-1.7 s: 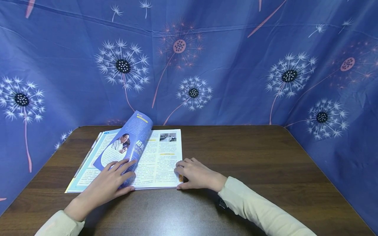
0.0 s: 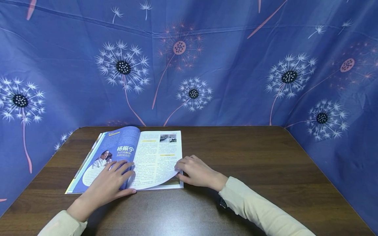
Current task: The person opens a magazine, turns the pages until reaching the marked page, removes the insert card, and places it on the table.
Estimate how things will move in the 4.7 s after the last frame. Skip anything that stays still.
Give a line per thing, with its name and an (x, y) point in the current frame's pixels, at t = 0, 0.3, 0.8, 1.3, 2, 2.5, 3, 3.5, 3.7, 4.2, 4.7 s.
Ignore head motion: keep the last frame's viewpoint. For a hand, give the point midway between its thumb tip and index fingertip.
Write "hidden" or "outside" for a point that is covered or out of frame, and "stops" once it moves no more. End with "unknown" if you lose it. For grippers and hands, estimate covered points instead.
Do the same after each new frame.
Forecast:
left hand: (137, 183) (137, 183) (135, 181) (135, 178) (135, 170) (135, 169) (137, 173) (139, 175) (138, 173) (137, 176) (135, 179)
right hand: (179, 174) (179, 173) (179, 165) (181, 165) (180, 178) (179, 181) stops

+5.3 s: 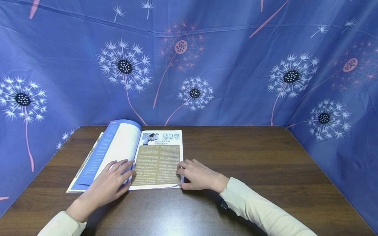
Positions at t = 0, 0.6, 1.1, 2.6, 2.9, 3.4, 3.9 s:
right hand: (181, 181) (181, 180) (180, 177) (181, 166) (181, 163) (181, 167) (180, 178)

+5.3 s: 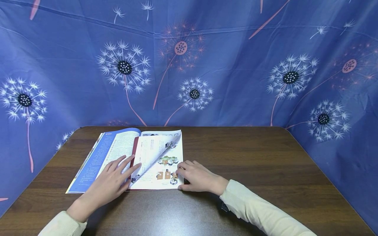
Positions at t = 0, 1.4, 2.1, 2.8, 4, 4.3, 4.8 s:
left hand: (137, 173) (138, 177) stops
right hand: (180, 183) (180, 182) (182, 178) (182, 177) (180, 172) (180, 169) (181, 161)

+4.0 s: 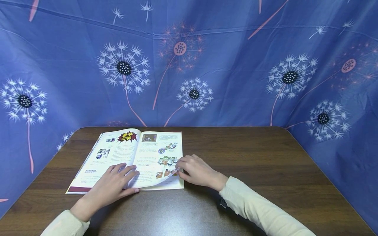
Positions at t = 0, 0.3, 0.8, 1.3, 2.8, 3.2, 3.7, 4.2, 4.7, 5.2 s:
left hand: (140, 182) (139, 182) (138, 180) (136, 174) (137, 172) (138, 174) (137, 174) (137, 174) (137, 177) (137, 178)
right hand: (179, 173) (180, 170) (181, 162) (182, 163) (180, 161) (181, 157) (180, 154) (178, 151) stops

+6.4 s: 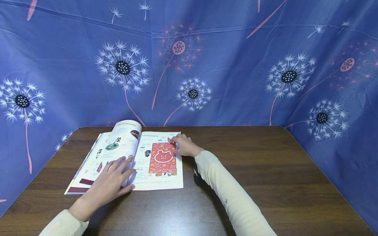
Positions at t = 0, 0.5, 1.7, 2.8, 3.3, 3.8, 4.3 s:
red card with bear drawing: (162, 158) (162, 158) (162, 157) (165, 154) (165, 154) (166, 154) (171, 154)
right hand: (174, 149) (173, 149) (173, 148) (176, 144) (177, 143) (177, 143) (182, 143)

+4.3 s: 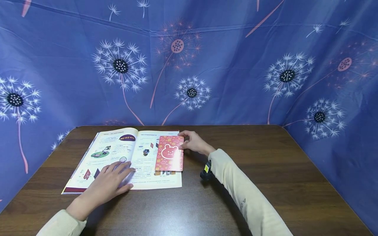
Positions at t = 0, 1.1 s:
red card with bear drawing: (169, 153) (190, 154)
right hand: (181, 142) (201, 143)

